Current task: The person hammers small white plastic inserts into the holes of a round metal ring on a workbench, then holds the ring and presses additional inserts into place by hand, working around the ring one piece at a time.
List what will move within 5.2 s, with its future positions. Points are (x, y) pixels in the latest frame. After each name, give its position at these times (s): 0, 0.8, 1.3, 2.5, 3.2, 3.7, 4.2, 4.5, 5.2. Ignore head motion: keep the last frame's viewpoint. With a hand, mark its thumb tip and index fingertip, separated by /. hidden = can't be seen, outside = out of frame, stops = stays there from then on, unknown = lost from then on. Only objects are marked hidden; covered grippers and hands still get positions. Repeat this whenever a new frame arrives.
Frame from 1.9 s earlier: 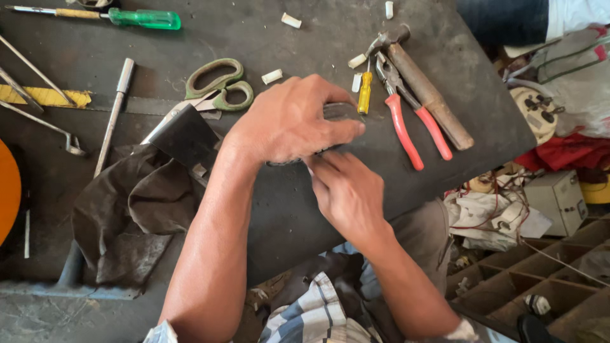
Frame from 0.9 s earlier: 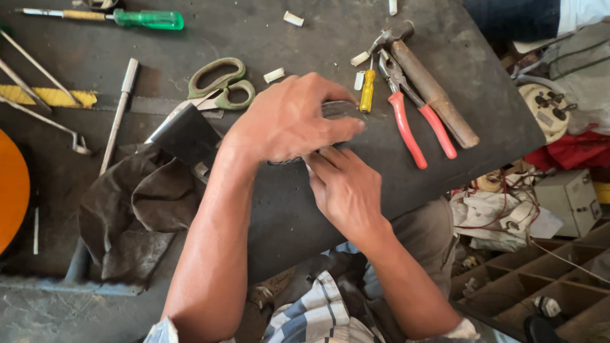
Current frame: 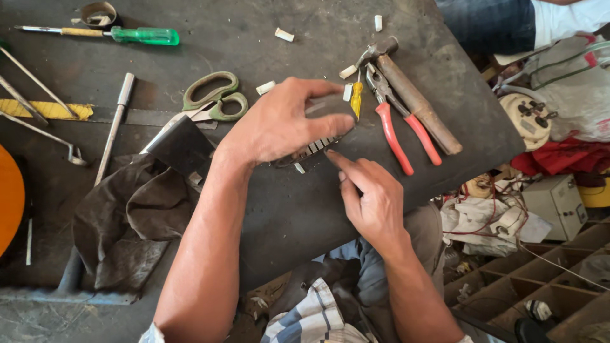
round slotted metal ring: (305, 133) (309, 137) (309, 137) (312, 138) (315, 139) (309, 133) (318, 129) stops
left hand: (344, 127)/(339, 93) (348, 130)/(333, 109) (357, 127)/(336, 102) (343, 135)/(326, 109) (353, 131)/(334, 107) (340, 116)/(332, 93) (355, 121)/(343, 101) (353, 122)/(341, 100) (357, 126)/(347, 104)
right hand: (345, 175)/(332, 150) (322, 182)/(308, 162) (319, 180)/(312, 167) (320, 186)/(304, 160) (321, 181)/(312, 170) (349, 176)/(335, 148) (328, 175)/(313, 152) (328, 176)/(313, 148) (329, 175)/(315, 156)

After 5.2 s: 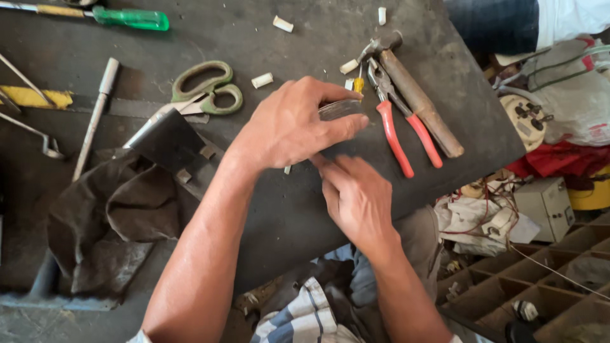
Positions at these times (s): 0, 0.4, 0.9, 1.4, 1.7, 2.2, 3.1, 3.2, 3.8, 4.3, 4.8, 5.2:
left hand: (357, 124)/(347, 101) (357, 125)/(346, 97) (354, 120)/(344, 94) (358, 119)/(346, 91) (355, 121)/(345, 93) (355, 126)/(348, 101) (351, 122)/(338, 96) (351, 126)/(342, 100) (338, 124)/(345, 93) (332, 127)/(341, 95) (332, 131)/(342, 97) (342, 126)/(347, 94)
right hand: (326, 174)/(312, 154) (322, 173)/(311, 159) (322, 175)/(308, 148) (321, 174)/(308, 153) (320, 172)/(309, 155) (326, 177)/(310, 149) (322, 174)/(308, 147) (322, 175)/(308, 149) (319, 177)/(305, 150) (335, 184)/(320, 152) (313, 178)/(300, 156) (316, 178)/(304, 158)

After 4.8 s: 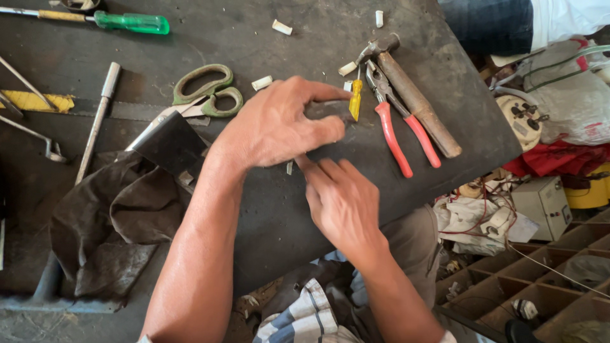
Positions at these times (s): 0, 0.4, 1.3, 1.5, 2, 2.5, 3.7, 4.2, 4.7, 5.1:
round slotted metal ring: (306, 130) (312, 132) (310, 133) (305, 130) (308, 132) (305, 130) (303, 130) (300, 132) stops
left hand: (331, 131)/(340, 98) (341, 127)/(345, 95) (331, 133)/(341, 99) (328, 131)/(338, 102) (339, 127)/(345, 94) (331, 129)/(338, 100) (334, 130)/(341, 99) (344, 124)/(330, 100) (343, 123)/(319, 102) (341, 127)/(322, 108)
right hand: (313, 178)/(300, 157) (316, 179)/(303, 158) (312, 178)/(298, 155) (312, 181)/(298, 154) (309, 175)/(301, 158) (312, 179)/(297, 150) (312, 169)/(302, 151) (336, 179)/(321, 148) (309, 189)/(292, 157) (302, 181)/(292, 161)

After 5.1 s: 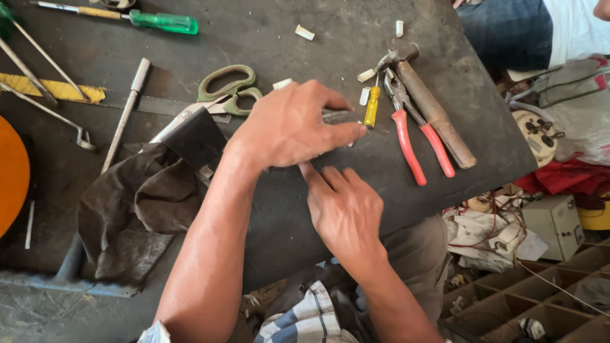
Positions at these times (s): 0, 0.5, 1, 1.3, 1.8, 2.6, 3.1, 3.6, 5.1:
left hand: (357, 132)/(339, 113) (354, 130)/(338, 109) (355, 133)/(340, 106) (355, 132)/(340, 104) (357, 131)/(340, 102) (354, 134)/(343, 105) (354, 131)/(339, 101) (354, 131)/(339, 102) (359, 131)/(346, 91)

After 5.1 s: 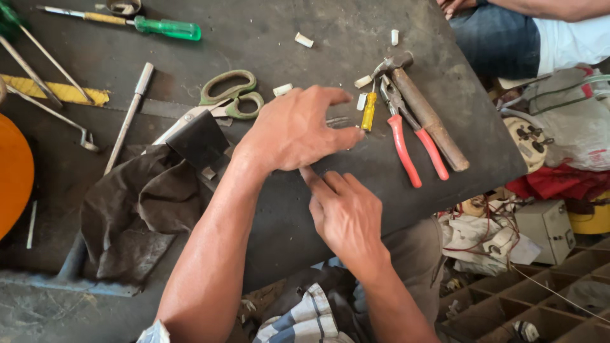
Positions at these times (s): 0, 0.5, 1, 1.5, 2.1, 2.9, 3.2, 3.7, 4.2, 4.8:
left hand: (357, 135)/(344, 96) (358, 130)/(350, 83) (354, 134)/(352, 104) (355, 129)/(353, 103) (361, 130)/(360, 106) (354, 134)/(354, 116) (354, 135)/(354, 117) (359, 131)/(358, 109) (353, 135)/(352, 115) (350, 136)/(349, 119)
right hand: (319, 193)/(305, 166) (346, 187)/(333, 159) (322, 191)/(308, 157) (318, 183)/(306, 154) (318, 185)/(308, 159) (322, 188)/(310, 158) (324, 188)/(310, 156) (318, 183)/(309, 157) (321, 187)/(309, 155) (322, 188)/(309, 158)

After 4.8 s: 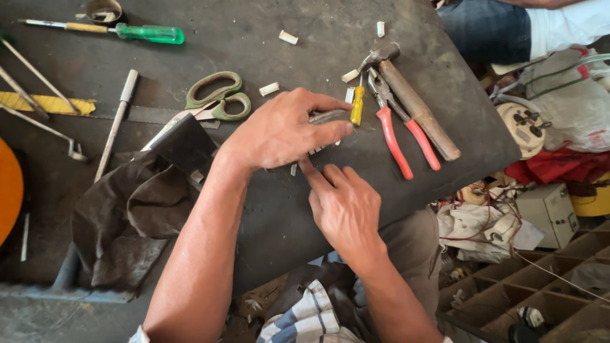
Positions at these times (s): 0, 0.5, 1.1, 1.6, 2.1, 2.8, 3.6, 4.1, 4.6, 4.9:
left hand: (339, 131)/(339, 114) (343, 125)/(344, 103) (328, 127)/(339, 100) (338, 128)/(335, 101) (338, 131)/(331, 114) (339, 135)/(332, 115) (341, 136)/(341, 120) (341, 134)/(333, 115) (339, 132)/(336, 115) (334, 132)/(330, 128)

